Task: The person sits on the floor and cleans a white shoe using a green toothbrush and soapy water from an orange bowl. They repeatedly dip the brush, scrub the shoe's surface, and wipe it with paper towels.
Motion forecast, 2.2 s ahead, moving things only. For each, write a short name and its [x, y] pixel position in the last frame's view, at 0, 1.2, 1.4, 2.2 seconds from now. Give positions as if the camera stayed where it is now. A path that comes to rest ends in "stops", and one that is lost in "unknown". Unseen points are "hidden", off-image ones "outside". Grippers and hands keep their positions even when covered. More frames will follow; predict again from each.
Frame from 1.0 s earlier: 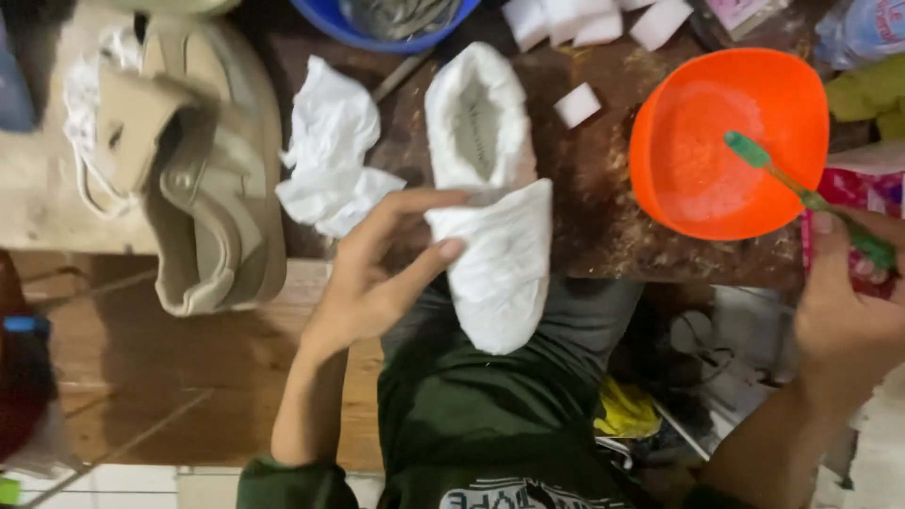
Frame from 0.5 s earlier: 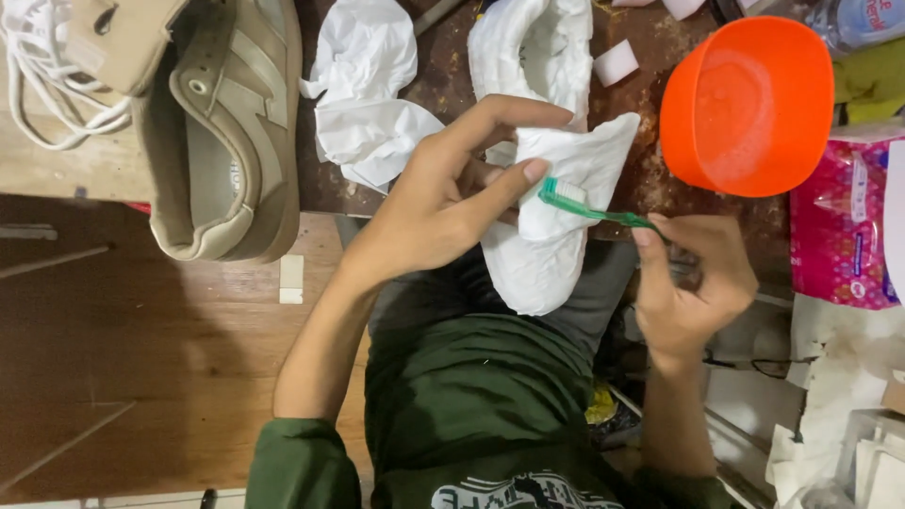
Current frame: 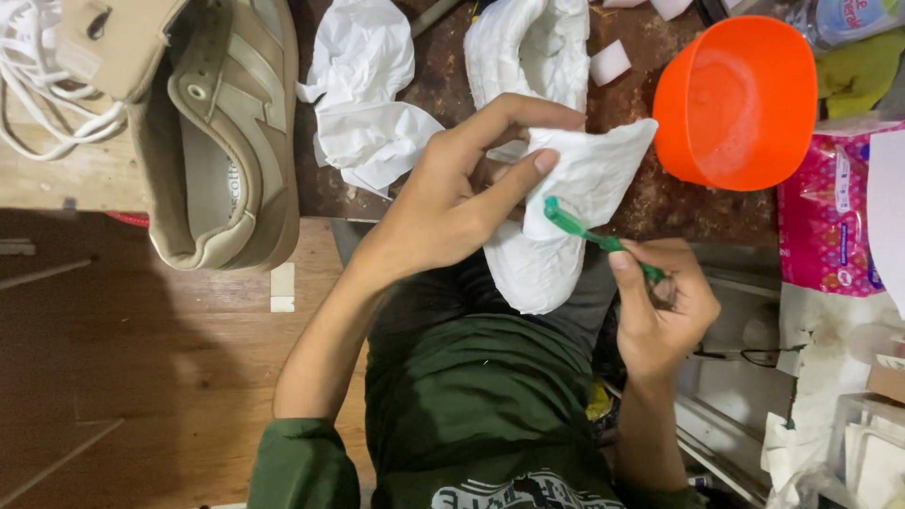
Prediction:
green toothbrush: [602, 240] [579, 237] [573, 243] [577, 253]

